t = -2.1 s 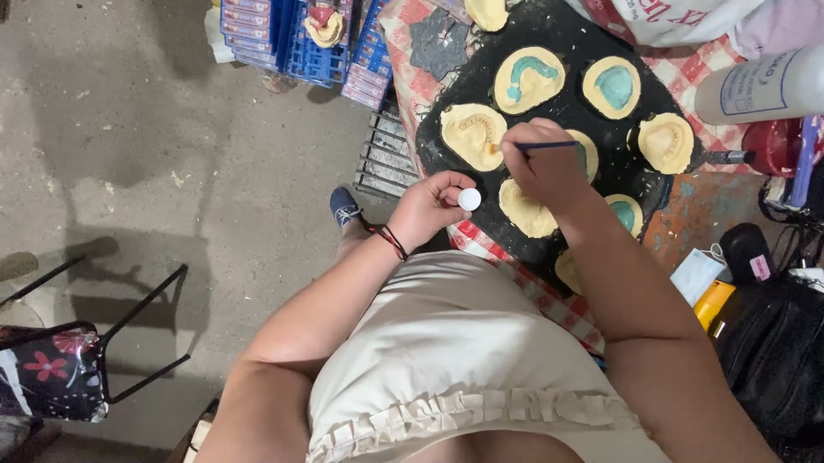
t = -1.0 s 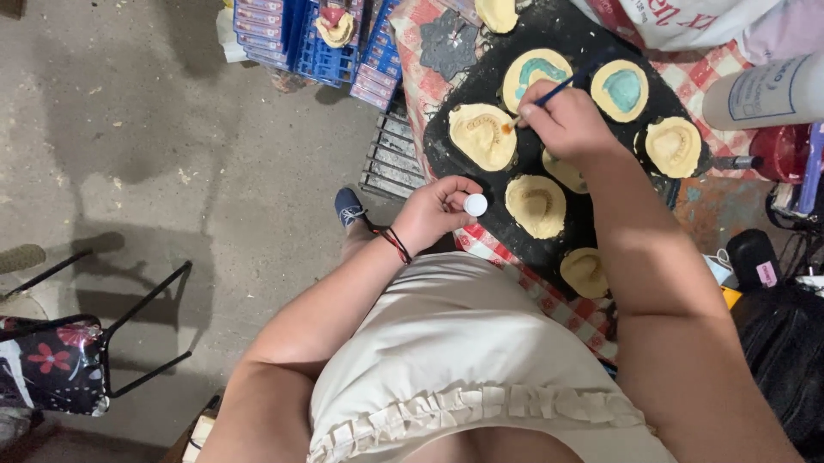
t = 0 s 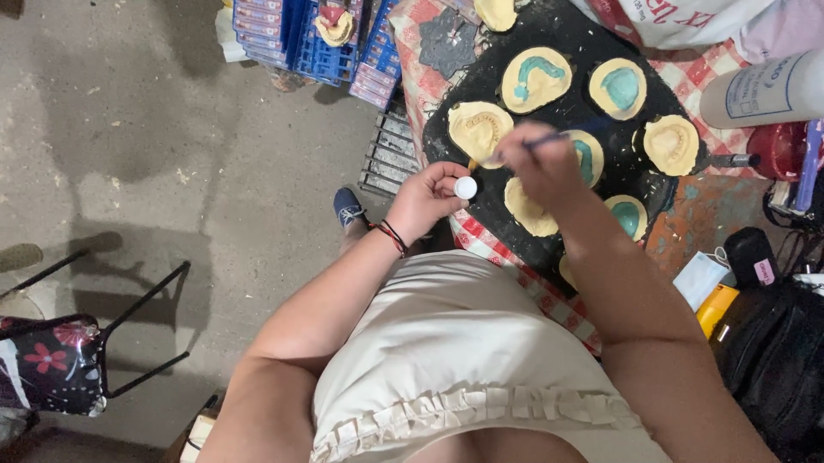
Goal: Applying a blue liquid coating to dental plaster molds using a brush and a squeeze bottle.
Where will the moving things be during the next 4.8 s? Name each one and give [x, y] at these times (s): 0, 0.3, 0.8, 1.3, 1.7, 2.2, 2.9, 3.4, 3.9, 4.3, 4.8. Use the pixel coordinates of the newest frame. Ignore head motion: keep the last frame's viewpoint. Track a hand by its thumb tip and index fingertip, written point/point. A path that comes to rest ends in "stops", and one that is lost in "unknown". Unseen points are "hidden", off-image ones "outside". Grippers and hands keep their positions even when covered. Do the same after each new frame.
blue-handled paintbrush: [521, 147] [491, 99] [501, 105] [508, 93] [521, 79] [557, 76] [544, 151] [530, 197] [514, 108] [530, 112] [522, 121]
left hand: [467, 205]/[466, 172] [462, 212]/[464, 183] [464, 216]/[467, 189] [462, 219]/[467, 193] [463, 219]/[467, 194] [465, 219]/[468, 195] [466, 203]/[465, 171] [470, 199]/[468, 165] [465, 203]/[461, 171] [470, 210]/[470, 179] [470, 213]/[472, 183]
right hand: [498, 144]/[497, 155] [466, 108]/[471, 112] [473, 113]/[472, 122] [478, 98]/[471, 110] [490, 86]/[484, 92] [531, 78]/[521, 89] [528, 142]/[519, 157] [490, 187]/[480, 188] [487, 119]/[480, 115] [504, 109]/[499, 108] [501, 113]/[498, 115]

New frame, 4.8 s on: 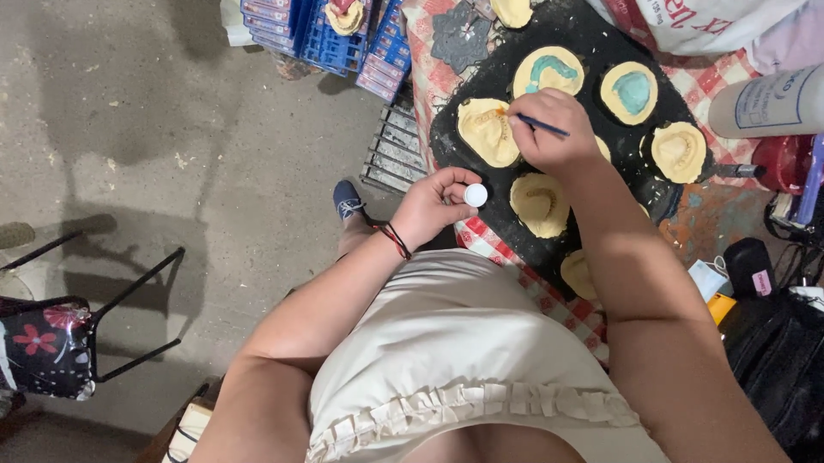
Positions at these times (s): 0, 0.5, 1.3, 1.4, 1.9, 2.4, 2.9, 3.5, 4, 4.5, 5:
blue-handled paintbrush: [533, 122] [514, 114] [578, 118] [551, 129] [544, 133] [550, 192] [578, 105] [520, 99] [520, 100] [569, 98] [568, 165]
right hand: [512, 113]/[509, 115] [490, 114]/[484, 116] [545, 113]/[541, 119] [519, 120]/[515, 115] [524, 122]/[519, 127] [508, 183]/[502, 182] [545, 115]/[542, 127] [511, 106]/[517, 110] [508, 108]/[515, 111] [542, 112]/[531, 122] [540, 154]/[534, 156]

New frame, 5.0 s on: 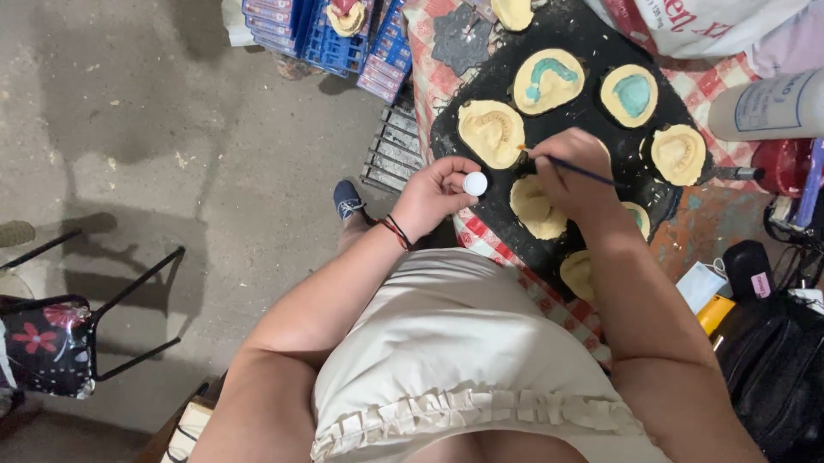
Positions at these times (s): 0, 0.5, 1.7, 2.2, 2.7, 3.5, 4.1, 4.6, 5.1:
blue-handled paintbrush: [566, 166] [545, 214] [486, 79] [498, 119] [535, 143] [540, 200] [584, 130] [539, 105] [539, 119]
right hand: [538, 155]/[532, 157] [504, 200]/[490, 194] [485, 99]/[481, 108] [478, 126]/[482, 127] [500, 142]/[503, 152] [506, 185]/[498, 186] [546, 122]/[534, 134] [512, 105]/[514, 112] [511, 114]/[515, 125]

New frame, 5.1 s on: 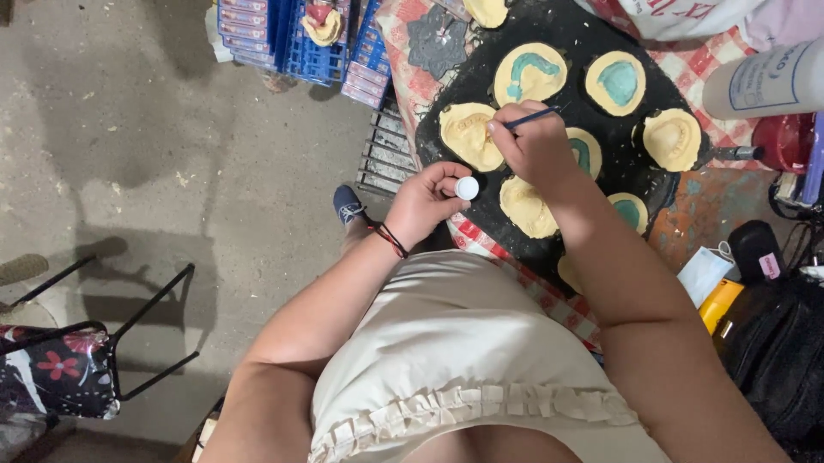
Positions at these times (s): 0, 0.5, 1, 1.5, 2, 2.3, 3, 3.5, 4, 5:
blue-handled paintbrush: [521, 121] [520, 126] [515, 105] [480, 103] [488, 100] [491, 98] [550, 98] [519, 120] [528, 167] [567, 103]
right hand: [492, 119]/[498, 129] [490, 127]/[498, 138] [488, 112]/[492, 116] [466, 115]/[470, 118] [463, 120]/[463, 119] [463, 114]/[462, 120] [517, 104]/[514, 105] [496, 117]/[507, 126] [499, 163]/[503, 165] [535, 116]/[529, 129]

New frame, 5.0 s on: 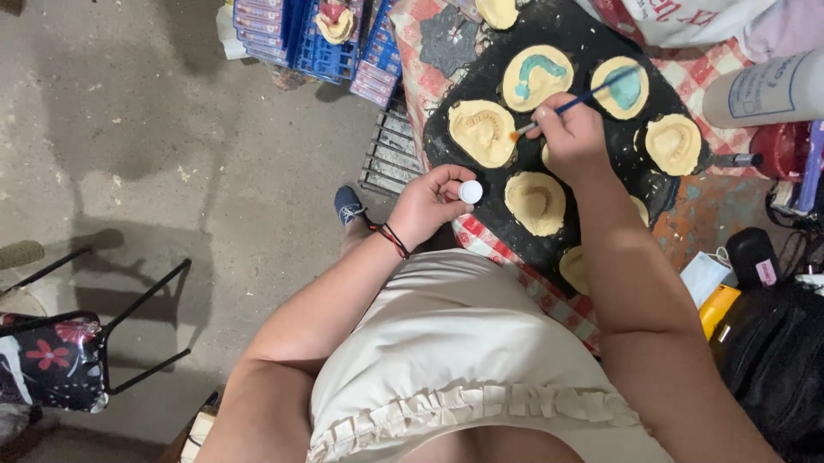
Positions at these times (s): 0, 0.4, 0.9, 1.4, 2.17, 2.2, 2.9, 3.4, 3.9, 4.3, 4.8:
blue-handled paintbrush: [574, 102] [587, 112] [549, 208] [588, 127] [578, 25] [565, 35] [528, 48] [553, 53] [573, 96] [604, 83] [629, 93]
small white bottle cap: [470, 192] [474, 183] [488, 174] [488, 159] [485, 167] [485, 167] [482, 169] [484, 171] [485, 172] [489, 174] [497, 161]
left hand: [472, 209]/[473, 179] [474, 202]/[475, 170] [489, 190]/[491, 159] [494, 178]/[493, 145] [484, 185]/[487, 157] [484, 185]/[487, 157] [481, 188]/[483, 160] [481, 191]/[485, 162] [484, 189]/[486, 161] [491, 191]/[491, 162] [500, 180]/[500, 147]
right hand: [543, 113]/[536, 126] [549, 104]/[537, 114] [502, 190]/[503, 192] [566, 113]/[555, 121] [538, 34]/[535, 53] [536, 38]/[532, 59] [505, 49]/[511, 66] [535, 49]/[534, 68] [543, 70]/[539, 98] [577, 65]/[568, 79] [603, 65]/[589, 75]

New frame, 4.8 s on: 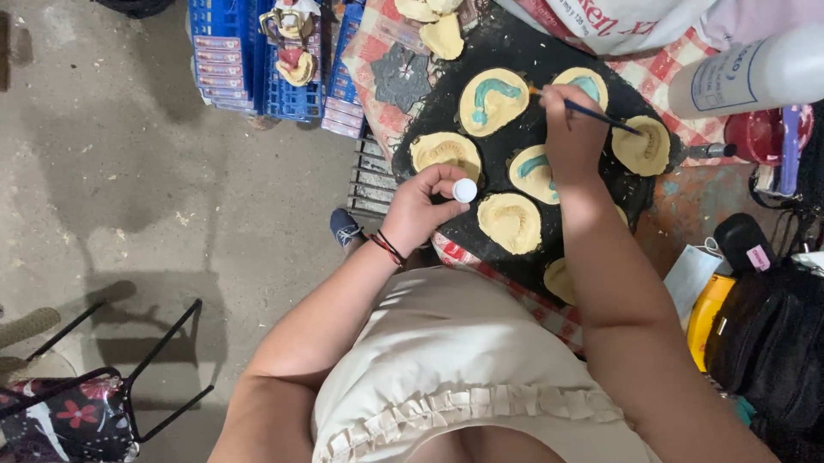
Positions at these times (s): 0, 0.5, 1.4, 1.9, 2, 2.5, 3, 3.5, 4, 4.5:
blue-handled paintbrush: [582, 109] [540, 218] [575, 118] [536, 45] [523, 45] [551, 41] [555, 117] [798, 144] [797, 104] outside
small white bottle cap: [463, 190] [472, 185] [460, 181] [462, 197] [464, 198] [466, 198] [466, 200] [476, 197] [493, 210] [580, 261]
translucent plastic bottle with blue label: [745, 75] [745, 75] [745, 75] [745, 75] [745, 75] [745, 75] [745, 75] [745, 75] [747, 74] [738, 169]
left hand: [468, 208]/[464, 177] [477, 202]/[475, 170] [467, 197]/[458, 169] [466, 214]/[462, 190] [468, 216]/[464, 193] [469, 215]/[465, 192] [470, 218]/[465, 192] [481, 214]/[475, 192] [493, 229]/[496, 204] [571, 282]/[596, 246]
right hand: [551, 86]/[541, 95] [494, 203]/[485, 201] [552, 104]/[536, 121] [502, 58]/[502, 69] [500, 59]/[506, 70] [527, 52]/[530, 70] [530, 102]/[526, 108] outside [746, 67]/outside [681, 210]/outside

